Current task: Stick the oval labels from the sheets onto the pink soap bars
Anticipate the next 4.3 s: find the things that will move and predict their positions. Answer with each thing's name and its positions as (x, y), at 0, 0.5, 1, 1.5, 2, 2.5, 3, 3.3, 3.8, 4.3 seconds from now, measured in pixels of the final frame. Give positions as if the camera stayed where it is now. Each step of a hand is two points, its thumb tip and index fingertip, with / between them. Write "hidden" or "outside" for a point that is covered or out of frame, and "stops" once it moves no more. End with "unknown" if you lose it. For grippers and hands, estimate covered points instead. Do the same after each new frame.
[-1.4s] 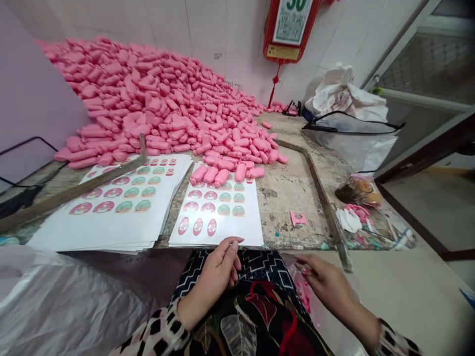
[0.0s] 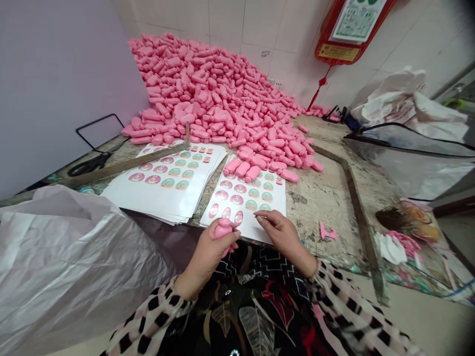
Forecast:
pink soap bar: (223, 232) (236, 246) stops
small thin metal blade: (258, 216) (246, 212) (247, 214) (246, 215) (246, 219) (244, 225) (244, 222) (246, 220) (247, 216) (247, 212)
left hand: (240, 231)/(236, 227) (236, 250)/(245, 231) stops
right hand: (260, 218)/(254, 214) (249, 214)/(248, 212) (250, 215)/(248, 215) (252, 216)/(249, 216) (250, 222)/(248, 222) (249, 225)/(246, 227) (248, 222)/(246, 225) (252, 220)/(250, 222) (251, 217)/(250, 218) (251, 215)/(249, 214)

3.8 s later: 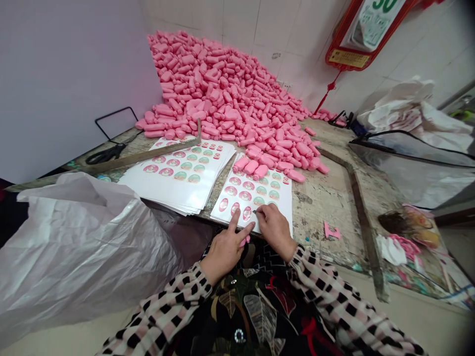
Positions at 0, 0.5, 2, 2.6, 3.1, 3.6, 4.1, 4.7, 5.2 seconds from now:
pink soap bar: (244, 240) (244, 239) (223, 229) (239, 224) (241, 225) (243, 226) (260, 227) (322, 264) hidden
pink oval label: (247, 213) (247, 213) (257, 205) (241, 224) (243, 226) (242, 228) (258, 231) hidden hidden
small thin metal blade: (255, 211) (255, 207) hidden hidden hidden (261, 222) hidden hidden (328, 253)
left hand: (241, 242)/(253, 223) (242, 241)/(253, 223) (223, 207)/(235, 214) (238, 199)/(251, 210) (243, 201)/(252, 210) (242, 200)/(251, 210) (259, 214)/(263, 216) (264, 224)/(268, 226) (265, 225)/(268, 229)
right hand: (259, 212)/(258, 213) (260, 209)/(257, 209) (262, 206)/(264, 209) (251, 223)/(253, 224) (251, 224)/(252, 226) (252, 224)/(256, 221) (265, 215)/(261, 219) (323, 272)/(318, 256) (327, 257)/(316, 246)

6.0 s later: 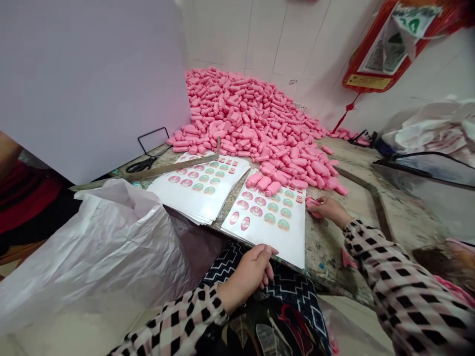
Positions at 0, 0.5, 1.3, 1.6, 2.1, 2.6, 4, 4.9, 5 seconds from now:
pink soap bar: (312, 205) (242, 248) stops
small thin metal blade: (290, 259) (254, 242) (255, 221) (254, 222) (253, 225) (254, 223) (252, 227) (255, 220) (255, 220)
left hand: (271, 249)/(278, 255) (247, 231)/(250, 228) (241, 250)/(250, 234) stops
right hand: (308, 208)/(314, 205) (252, 241)/(247, 236) (257, 221)/(258, 222) (256, 221)/(258, 222) (254, 225)/(255, 227) (256, 222)/(258, 224) (255, 226)/(255, 230) (255, 221)/(256, 226) (254, 221)/(256, 227)

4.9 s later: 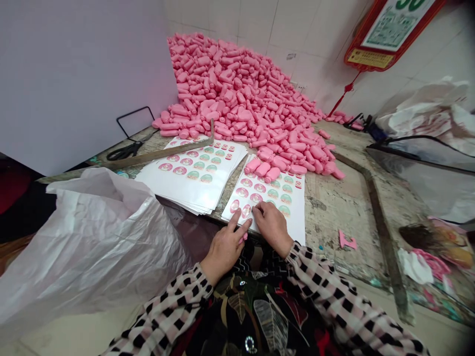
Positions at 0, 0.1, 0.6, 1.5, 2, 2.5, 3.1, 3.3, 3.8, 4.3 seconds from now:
pink soap bar: (244, 236) (244, 236) (244, 236) (232, 230) (243, 227) (245, 227) (251, 232) (262, 232) (269, 233) (274, 242)
pink oval label: (246, 211) (246, 211) (245, 211) (250, 214) (246, 230) (247, 230) (250, 235) (261, 236) (267, 239) (273, 245)
left hand: (242, 237)/(252, 221) (242, 237)/(252, 220) (241, 238)/(251, 220) (231, 206)/(244, 210) (244, 203)/(258, 206) (245, 201)/(259, 206) (251, 206)/(259, 211) (265, 215)/(266, 213) (268, 220)/(271, 222) (278, 229)/(280, 226)
right hand: (256, 208)/(257, 213) (255, 208)/(256, 213) (250, 208)/(254, 211) (259, 212)/(263, 215) (256, 227)/(261, 229) (255, 227)/(258, 228) (257, 227)/(259, 226) (267, 220)/(266, 225) (272, 229)/(267, 227) (284, 230)/(276, 234)

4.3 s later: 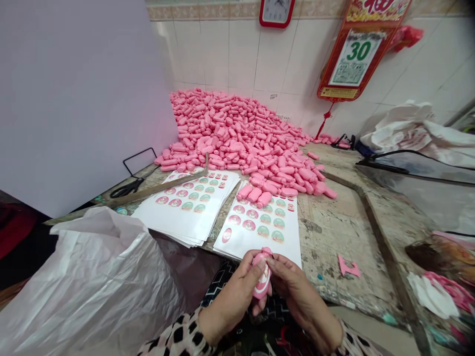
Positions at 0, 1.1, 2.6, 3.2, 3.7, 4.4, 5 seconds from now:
pink soap bar: (263, 200) (263, 200) (263, 200) (263, 200) (273, 209) (217, 264) (229, 266)
left hand: (264, 260)/(269, 256) (262, 267)/(271, 267) (267, 271)/(279, 282) (228, 262)/(239, 266) (234, 267)/(243, 269) (226, 266)/(225, 259) (229, 271)/(233, 247)
right hand: (271, 261)/(265, 265) (269, 288)/(262, 273) unknown

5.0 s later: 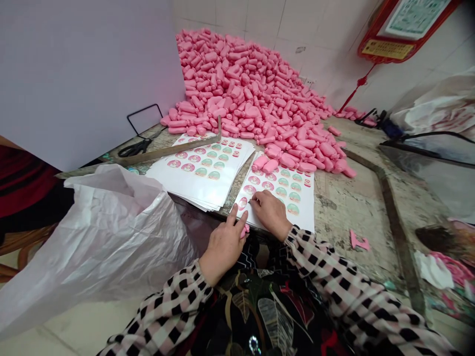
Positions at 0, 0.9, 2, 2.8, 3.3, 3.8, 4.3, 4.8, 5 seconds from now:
pink soap bar: (244, 230) (245, 229) (244, 230) (243, 230) (244, 230) (244, 232) (226, 231) stops
pink oval label: (243, 203) (243, 203) (243, 203) (243, 203) (242, 203) (243, 202) (254, 194) (235, 226) (234, 226)
left hand: (244, 235)/(248, 214) (246, 232)/(250, 212) (246, 230)/(251, 212) (245, 231)/(250, 211) (245, 232)/(250, 211) (245, 233)/(250, 213) (241, 226)/(239, 209) (228, 199)/(244, 208) (230, 200)/(245, 208)
right hand: (253, 200)/(254, 202) (252, 203)/(252, 206) (252, 202)/(253, 205) (252, 202)/(253, 206) (246, 202)/(251, 206) (246, 199)/(253, 200) (259, 195)/(264, 199) (242, 221)/(250, 223) (241, 223)/(249, 225)

